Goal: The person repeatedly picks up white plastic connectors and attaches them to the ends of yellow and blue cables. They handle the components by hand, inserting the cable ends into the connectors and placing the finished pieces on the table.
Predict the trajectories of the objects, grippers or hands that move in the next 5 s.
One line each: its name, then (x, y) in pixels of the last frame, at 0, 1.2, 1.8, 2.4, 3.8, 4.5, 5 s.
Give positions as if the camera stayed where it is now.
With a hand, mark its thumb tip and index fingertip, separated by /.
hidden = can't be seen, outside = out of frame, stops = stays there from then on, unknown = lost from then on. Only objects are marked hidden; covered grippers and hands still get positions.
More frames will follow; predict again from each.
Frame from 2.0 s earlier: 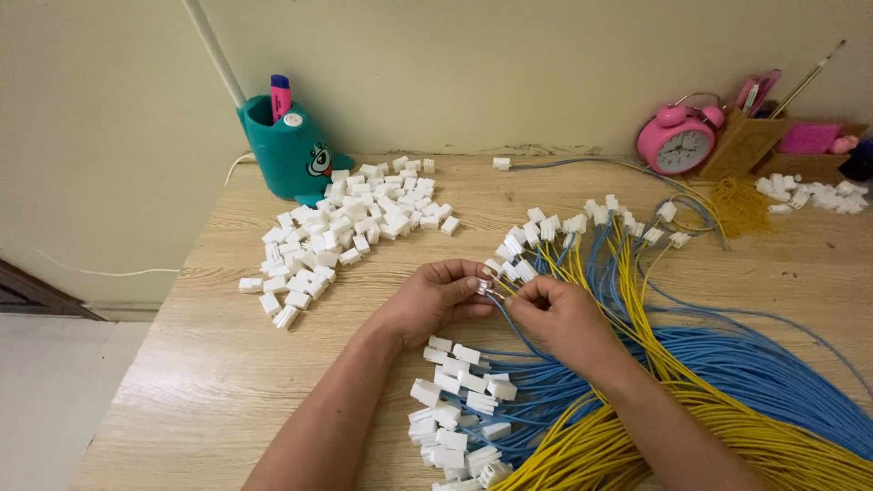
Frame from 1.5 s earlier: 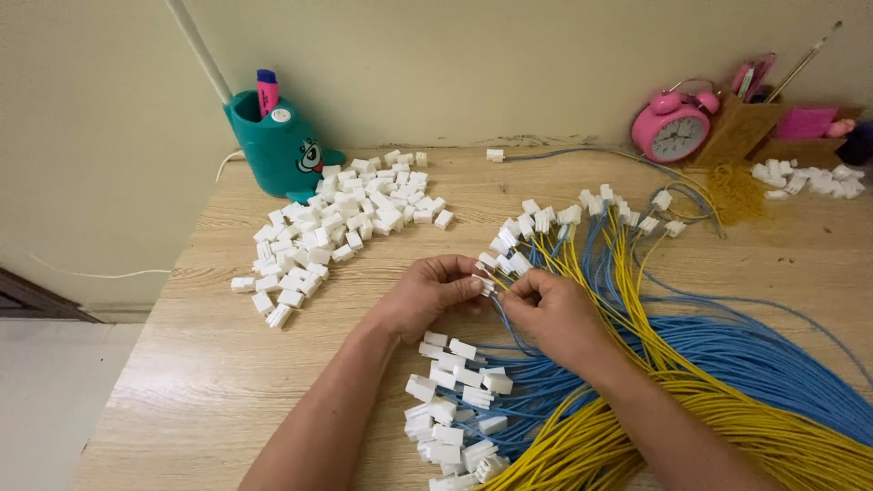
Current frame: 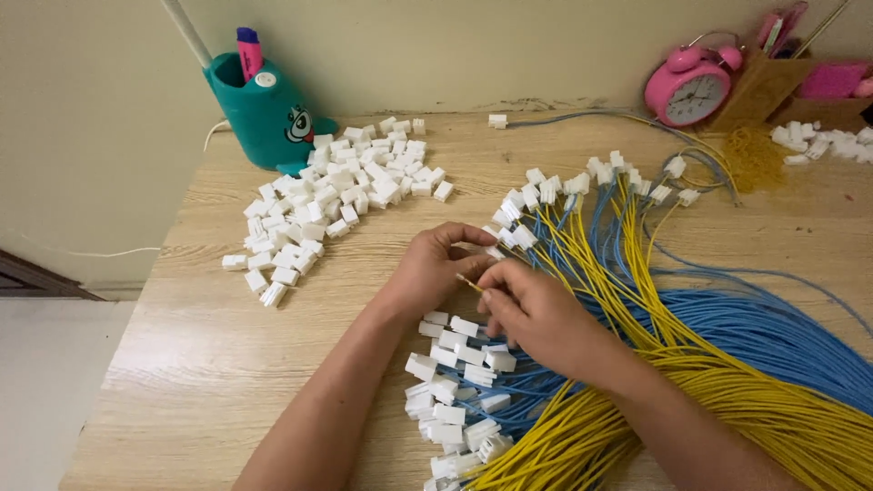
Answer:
white connector with blue cable: hidden hidden hidden (440, 316) (451, 279) (477, 256) (478, 255)
yellow cable: (472, 284) (502, 277) (504, 275) (509, 279) hidden hidden hidden
left hand: (495, 261)/(494, 240) (475, 268)/(488, 265) (474, 268)/(486, 264) (489, 272)/(498, 268) (461, 222)/(482, 235) (480, 257)/(485, 247) (478, 255)/(487, 247)
right hand: (489, 293)/(477, 296) (512, 277)/(514, 297) (518, 269)/(527, 295) (515, 277)/(517, 289) (500, 310)/(519, 315) (522, 431)/(529, 426) (546, 407)/(547, 410)

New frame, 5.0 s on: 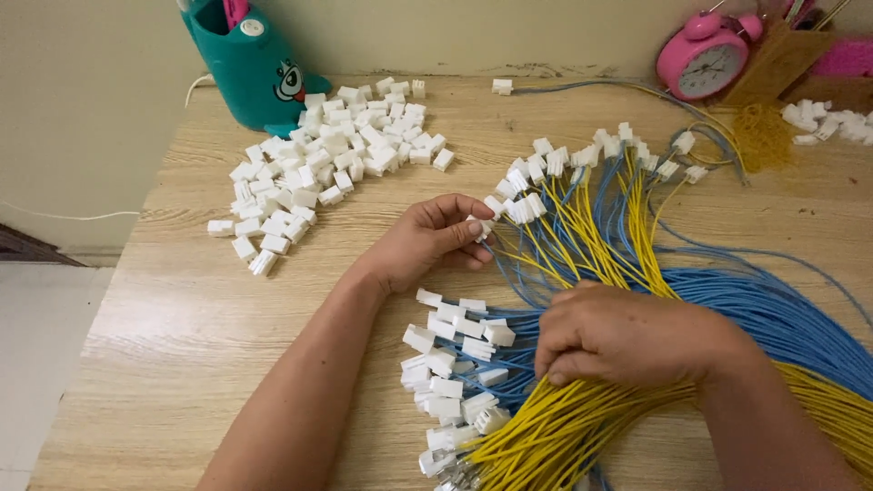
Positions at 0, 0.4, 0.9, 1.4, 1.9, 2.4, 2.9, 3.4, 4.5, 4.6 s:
white connector with blue cable: (480, 228) (481, 228) (477, 227) (479, 231) (476, 226) (477, 228) (485, 233) (491, 235) (501, 219) (501, 219)
yellow cable: (543, 383) (567, 292) (500, 237) (502, 233) (502, 237) (505, 237) (502, 242) (505, 237) hidden hidden
left hand: (480, 228)/(489, 220) (481, 228)/(490, 219) (481, 232)/(489, 217) (482, 226)/(484, 224) (471, 217)/(486, 210) (472, 213)/(486, 217) (481, 218)/(492, 221) (487, 223)/(494, 225) (488, 312)/(485, 303) (490, 310)/(485, 300)
right hand: (545, 383)/(546, 386) (533, 313)/(518, 326) (512, 248)/(510, 256) (515, 244)/(513, 247) (514, 244)/(520, 248) (518, 245)/(522, 249) (510, 245)/(514, 250) (507, 240)/(515, 245) (536, 220)/(538, 215) (529, 224)/(530, 223)

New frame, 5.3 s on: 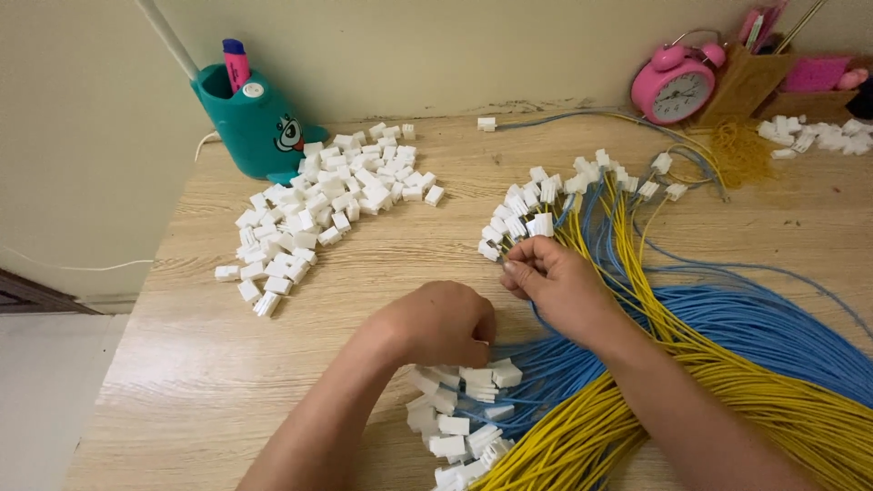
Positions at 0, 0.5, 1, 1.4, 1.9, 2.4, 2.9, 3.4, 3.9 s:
white connector with blue cable: hidden (480, 272) (480, 267) (480, 269) (481, 269) (491, 274) (490, 264) (487, 254) hidden
left hand: (482, 355)/(488, 346) (481, 274)/(493, 265) (476, 259)/(486, 259) (477, 256)/(487, 262) (479, 256)/(486, 263) (490, 259)/(494, 266) (494, 254)/(496, 251) (487, 261)/(492, 244) (470, 249)/(489, 245)
right hand: (511, 264)/(507, 262) (519, 257)/(514, 263) (522, 271)/(527, 280) (519, 281)/(522, 283) (518, 278)/(521, 280) (509, 279)/(514, 287) (506, 286)/(504, 271) (490, 339)/(507, 342) (515, 294)/(514, 309)

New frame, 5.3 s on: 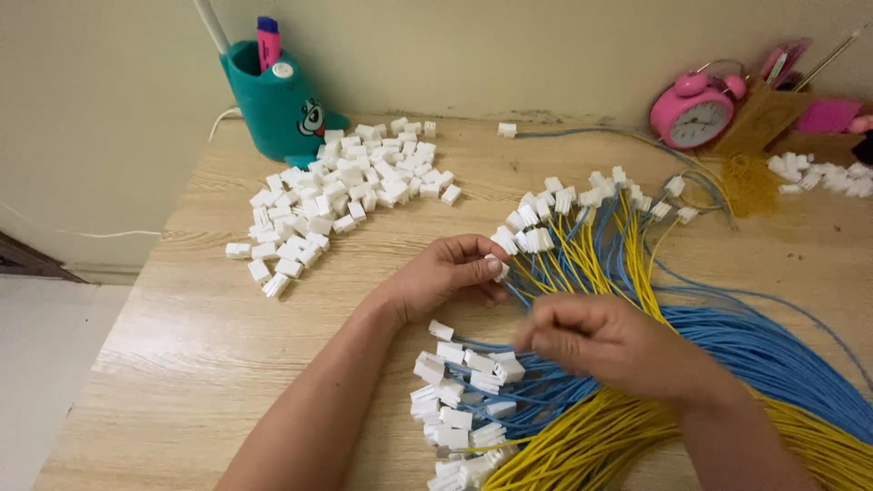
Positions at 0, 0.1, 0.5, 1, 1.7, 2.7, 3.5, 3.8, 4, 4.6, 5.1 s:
white connector with blue cable: hidden hidden hidden hidden hidden hidden (452, 354) (467, 283) (476, 273) (489, 251) (494, 258)
yellow cable: hidden (551, 279) (527, 272) (528, 264) (522, 273) (522, 279) hidden hidden hidden hidden hidden
left hand: (500, 268)/(503, 264) (496, 256)/(506, 261) (494, 251)/(505, 257) (498, 252)/(508, 259) (496, 249)/(508, 257) (507, 259)/(514, 264) (500, 256)/(508, 245) (475, 223)/(499, 239) (468, 223)/(492, 238) (491, 253)/(500, 245) (494, 252)/(496, 249)
right hand: (535, 339)/(524, 359) (543, 285)/(503, 300) (544, 271)/(541, 288) (541, 265)/(538, 278) (532, 278)/(538, 284) (526, 275)/(526, 284) (514, 345)/(523, 350) (535, 308)/(530, 313) (537, 304)/(534, 312) (544, 295)/(538, 306) (522, 431)/(525, 430)

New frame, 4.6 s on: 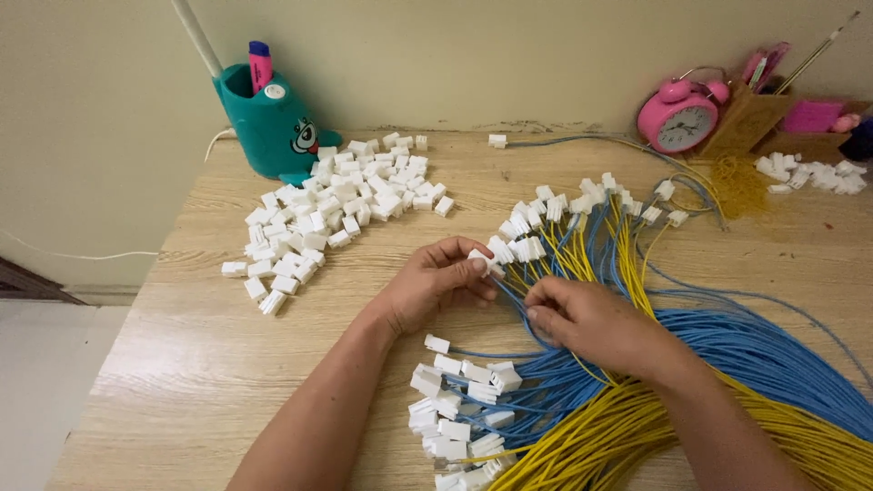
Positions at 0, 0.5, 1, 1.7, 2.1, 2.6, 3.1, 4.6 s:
white connector with blue cable: (482, 262) (487, 269) (486, 267) (486, 267) (487, 269) (489, 271) (495, 278) hidden
yellow cable: hidden (508, 454) (485, 460) (507, 287) (510, 283) (509, 280) (507, 283) hidden
right hand: (537, 304)/(532, 315) (519, 442)/(523, 441) (494, 476)/(502, 456) (520, 288)/(518, 303) (525, 285)/(530, 305) (521, 281)/(524, 294) (513, 287)/(517, 297) (513, 358)/(520, 359)

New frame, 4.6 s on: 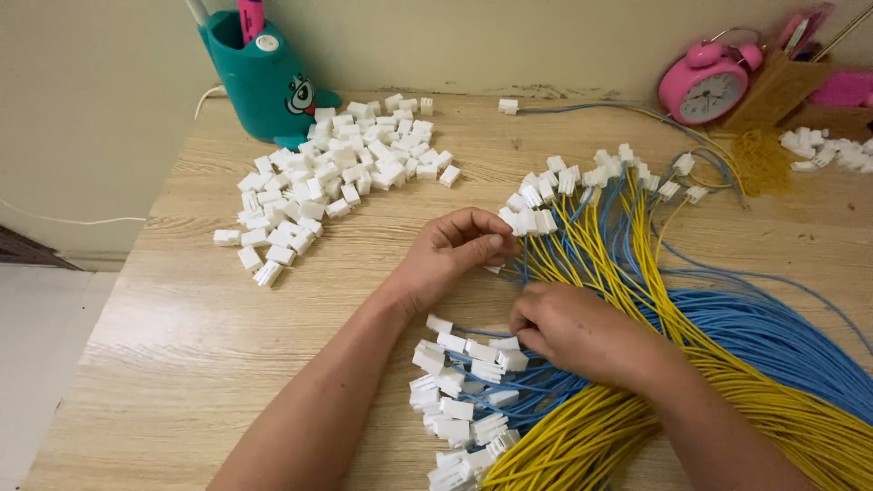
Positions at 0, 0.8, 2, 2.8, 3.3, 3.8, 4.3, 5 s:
white connector with blue cable: (439, 323) (467, 254) (495, 242) (493, 241) (494, 241) (497, 243) (492, 239) (501, 245)
yellow cable: hidden hidden (528, 278) (529, 247) (522, 252) (519, 251) stops
left hand: (502, 239)/(510, 230) (449, 191)/(503, 218) (487, 238)/(506, 226) (487, 234)/(501, 230) (489, 237)/(499, 230) (491, 240)/(500, 231) stops
right hand: (519, 334)/(526, 336) (542, 287)/(539, 303) (544, 274)/(530, 286) (547, 251)/(544, 260) (537, 255)/(537, 270) (532, 251)/(530, 262) (523, 256)/(532, 266) (520, 254)/(522, 262)

